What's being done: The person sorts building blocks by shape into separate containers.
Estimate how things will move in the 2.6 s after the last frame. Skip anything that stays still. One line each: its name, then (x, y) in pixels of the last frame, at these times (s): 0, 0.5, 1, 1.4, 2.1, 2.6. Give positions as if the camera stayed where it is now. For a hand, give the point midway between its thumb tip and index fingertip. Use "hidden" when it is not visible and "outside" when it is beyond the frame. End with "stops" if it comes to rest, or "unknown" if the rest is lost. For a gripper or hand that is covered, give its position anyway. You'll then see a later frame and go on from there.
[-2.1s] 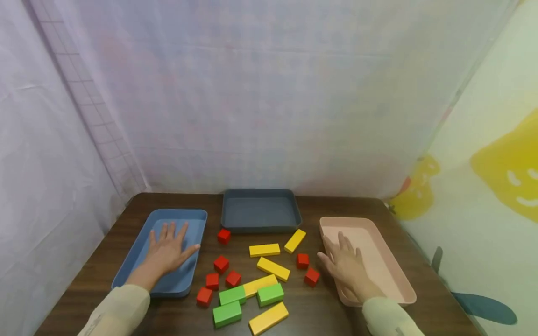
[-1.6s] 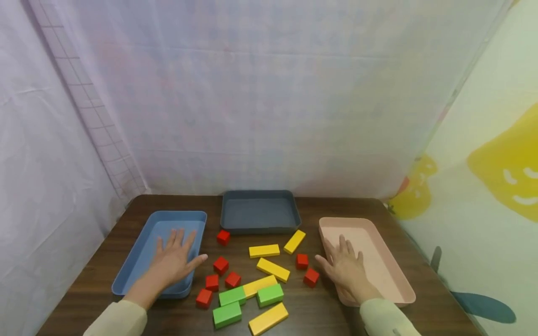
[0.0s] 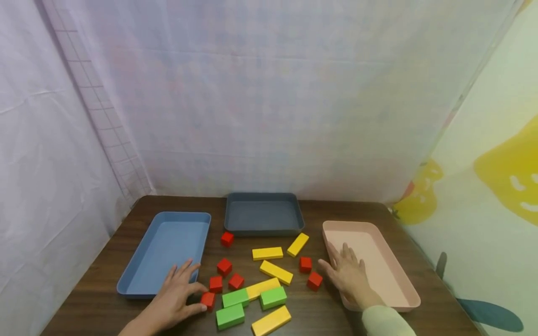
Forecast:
red cube block: (208, 300) (202, 271) (175, 239) (172, 238) (175, 244) hidden
left hand: (217, 297) (212, 268) (185, 238) (180, 238) (183, 228) (205, 220)

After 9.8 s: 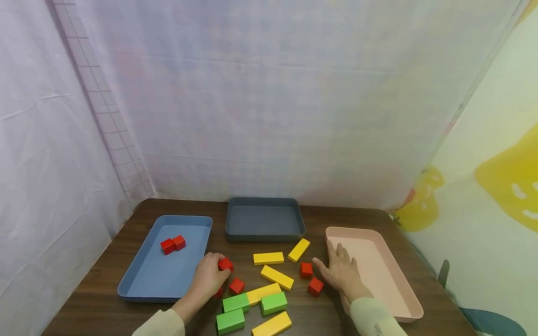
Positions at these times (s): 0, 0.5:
red cube block: (226, 265) (188, 244)
left hand: (235, 262) (200, 242)

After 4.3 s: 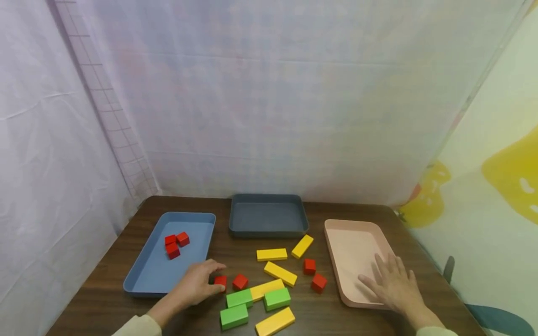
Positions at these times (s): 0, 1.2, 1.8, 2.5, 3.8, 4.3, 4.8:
red cube block: (220, 283) (195, 250) (162, 252) (171, 252) stops
left hand: (235, 275) (207, 248) (174, 251) (186, 242) (238, 256) (251, 273) (253, 279)

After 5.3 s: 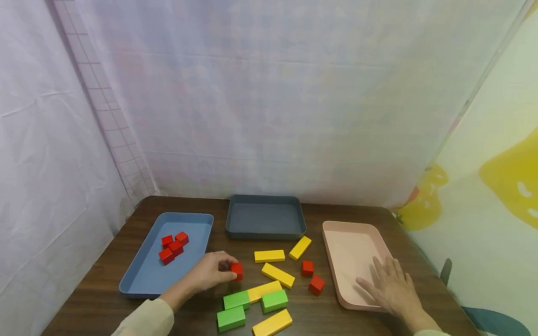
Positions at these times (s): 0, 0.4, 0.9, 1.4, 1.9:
red cube block: (236, 271) (215, 248) (186, 246) (187, 254) (191, 259)
left hand: (247, 267) (223, 244) (195, 243) (198, 252) (203, 242)

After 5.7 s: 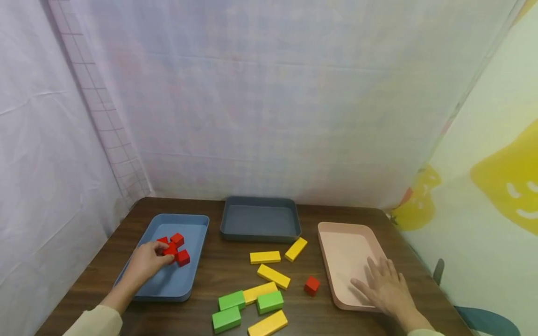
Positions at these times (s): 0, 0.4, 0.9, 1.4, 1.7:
red cube block: (170, 252) (171, 260) (173, 267) stops
left hand: (181, 251) (182, 256) (184, 251) (216, 241) (252, 239)

